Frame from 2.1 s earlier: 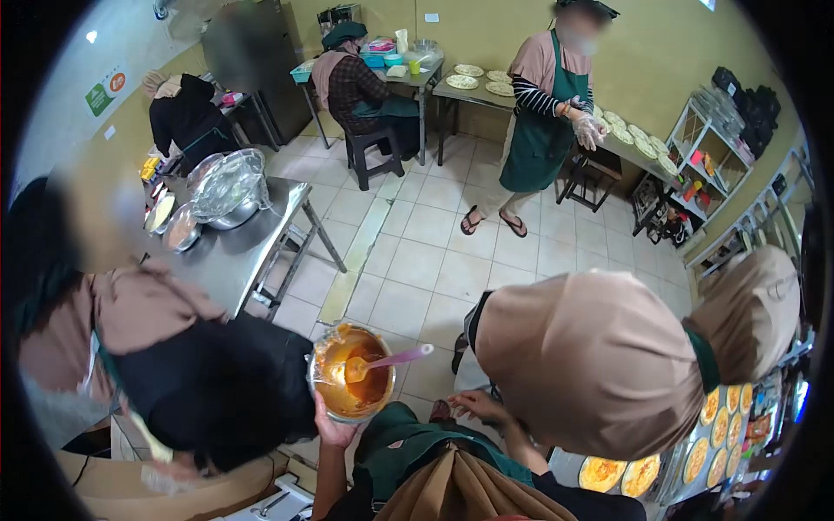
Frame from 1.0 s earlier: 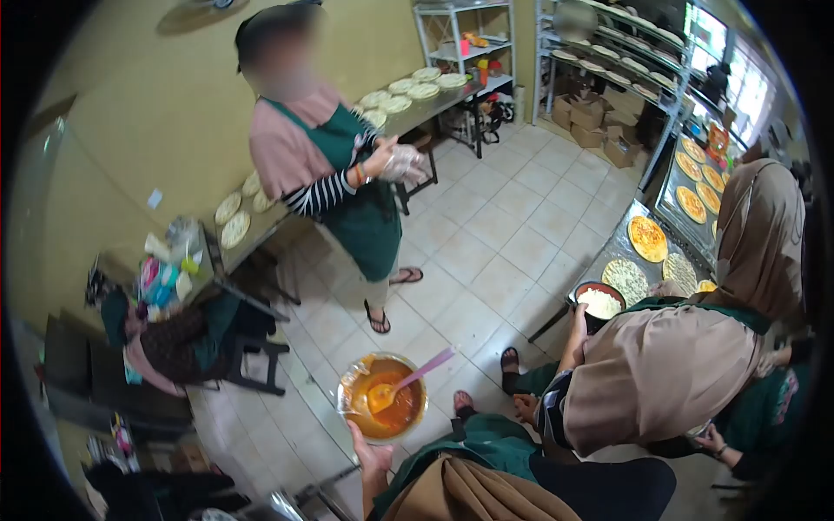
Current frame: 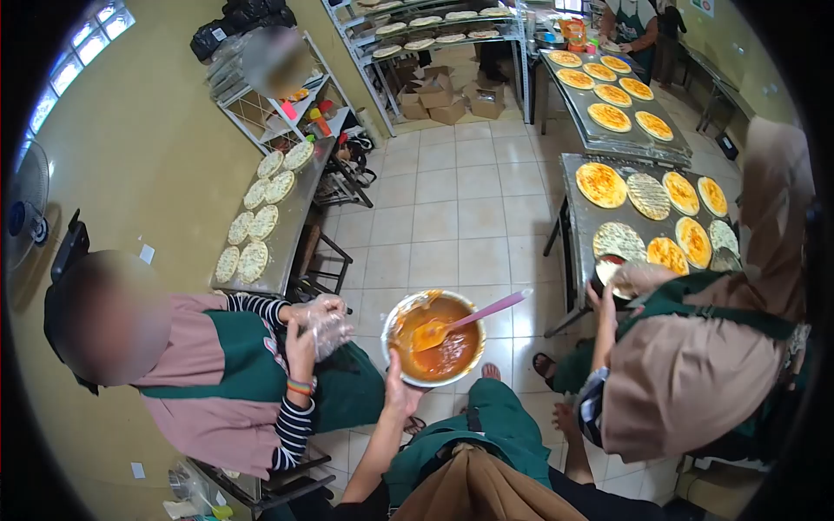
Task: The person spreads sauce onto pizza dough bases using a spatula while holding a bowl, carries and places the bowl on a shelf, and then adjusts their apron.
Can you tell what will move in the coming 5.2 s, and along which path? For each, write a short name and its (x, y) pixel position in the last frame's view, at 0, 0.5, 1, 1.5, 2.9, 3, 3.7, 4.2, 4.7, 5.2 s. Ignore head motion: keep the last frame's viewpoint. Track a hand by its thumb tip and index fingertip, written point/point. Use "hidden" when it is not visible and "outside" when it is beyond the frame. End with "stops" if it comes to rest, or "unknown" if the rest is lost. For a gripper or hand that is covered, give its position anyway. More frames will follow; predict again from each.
metal bowl of orange sauce: (434, 339) (427, 223) (368, 172) (363, 99) (316, 79) (313, 79) (300, 93) (297, 90) (295, 91) hidden
pink-handled spatula: (465, 320) (446, 204) (369, 152) (366, 84) (314, 70) (311, 70) (294, 90) (293, 87) (292, 85) hidden
orange snack packet: (298, 94) (298, 94) (298, 94) (298, 94) (298, 94) (296, 93) hidden hidden (283, 85) hidden
left hand: (391, 350)/(418, 342) (391, 230)/(410, 239) (346, 183)/(367, 185) (346, 106)/(359, 110) (309, 86)/(315, 90) (307, 84)/(313, 90) (296, 97)/(300, 105) (293, 91)/(297, 104) (364, 120)/(371, 129) (423, 121)/(428, 125)
right hand: (562, 396)/(561, 392) (537, 294)/(535, 298) (492, 217)/(492, 224) (474, 174)/(474, 179) (311, 84)/(304, 81) (308, 87)/(301, 86) (306, 87)/(302, 87) (308, 76)/(304, 76) (336, 100)/(336, 106) (373, 125)/(375, 131)

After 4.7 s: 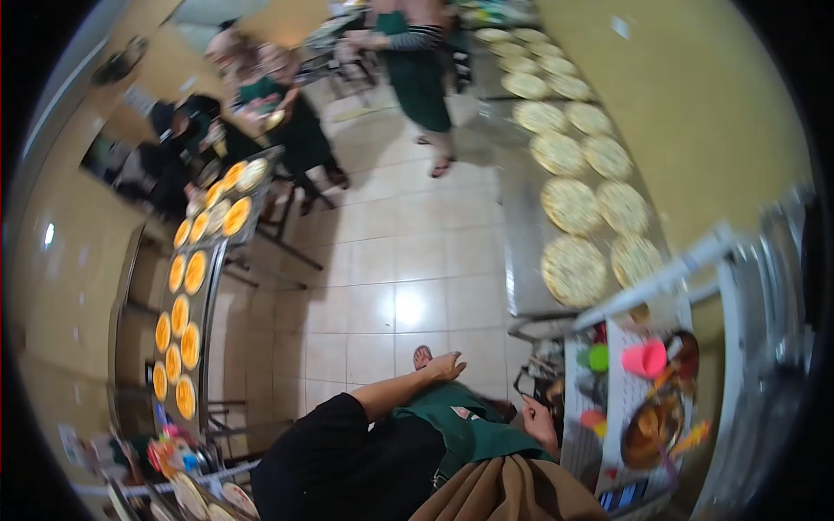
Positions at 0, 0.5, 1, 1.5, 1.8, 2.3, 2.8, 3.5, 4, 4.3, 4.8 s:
left hand: (467, 368)/(459, 357) (362, 345)/(366, 353) (344, 254)/(346, 258) (323, 208)/(326, 214) (313, 201)/(316, 207) (314, 169)/(316, 175) (323, 131)/(325, 138) (311, 97)/(312, 101) (303, 78)/(304, 82) (291, 73)/(293, 77) (262, 91)/(264, 94)
right hand: (527, 406)/(528, 395) (422, 309)/(420, 302) (373, 244)/(365, 227) (339, 211)/(335, 213) (320, 193)/(321, 191) (323, 148)/(328, 146) (331, 91)/(334, 92) (321, 106)/(318, 108) (312, 84)/(311, 84) (309, 85)/(309, 86) (250, 69)/(248, 72)

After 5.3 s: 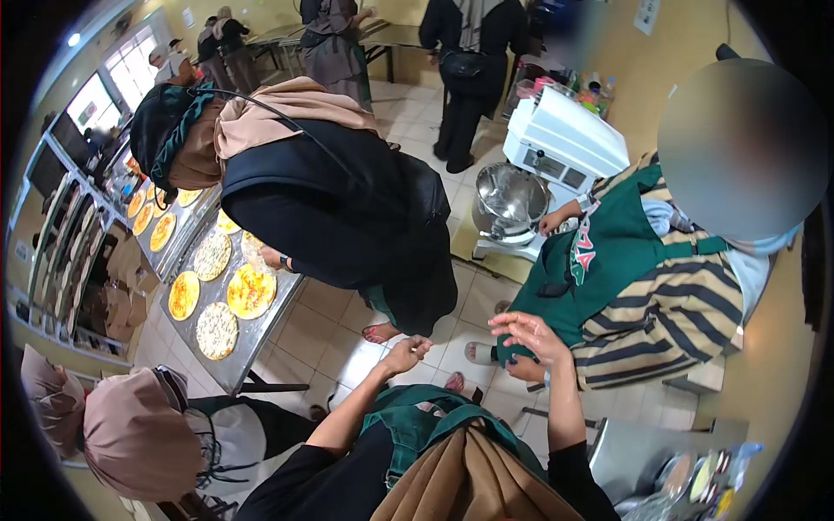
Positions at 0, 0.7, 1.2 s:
left hand: (430, 346)/(428, 345) (450, 255)/(456, 263) (437, 245)/(444, 248)
right hand: (511, 326)/(498, 322) (534, 311)/(525, 309) (486, 221)/(480, 223)

